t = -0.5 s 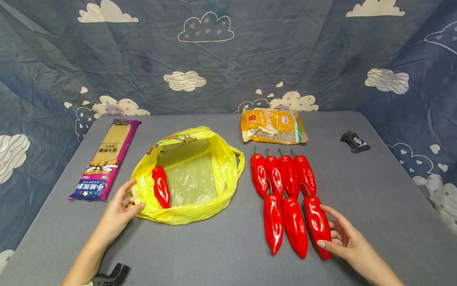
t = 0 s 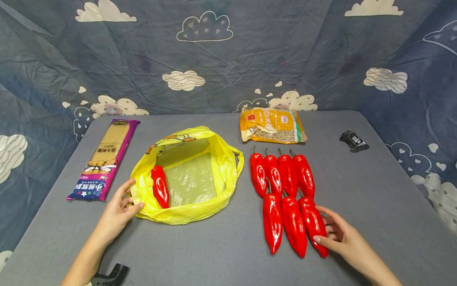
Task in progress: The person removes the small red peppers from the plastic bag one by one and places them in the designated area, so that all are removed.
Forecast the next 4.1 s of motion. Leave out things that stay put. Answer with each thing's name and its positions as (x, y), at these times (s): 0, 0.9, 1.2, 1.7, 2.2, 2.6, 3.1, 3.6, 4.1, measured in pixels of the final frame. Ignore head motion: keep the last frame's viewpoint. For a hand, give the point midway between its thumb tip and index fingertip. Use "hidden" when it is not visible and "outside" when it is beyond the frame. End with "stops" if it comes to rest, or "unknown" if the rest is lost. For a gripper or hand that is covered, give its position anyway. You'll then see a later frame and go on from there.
red pepper: (161, 187) (161, 187) (161, 187) (161, 187) (161, 187) (161, 187) (165, 186) (188, 184) (264, 184)
right hand: (318, 220) (287, 181) (233, 172) (179, 176) (166, 182) (163, 183) (172, 183) (195, 181) (274, 184)

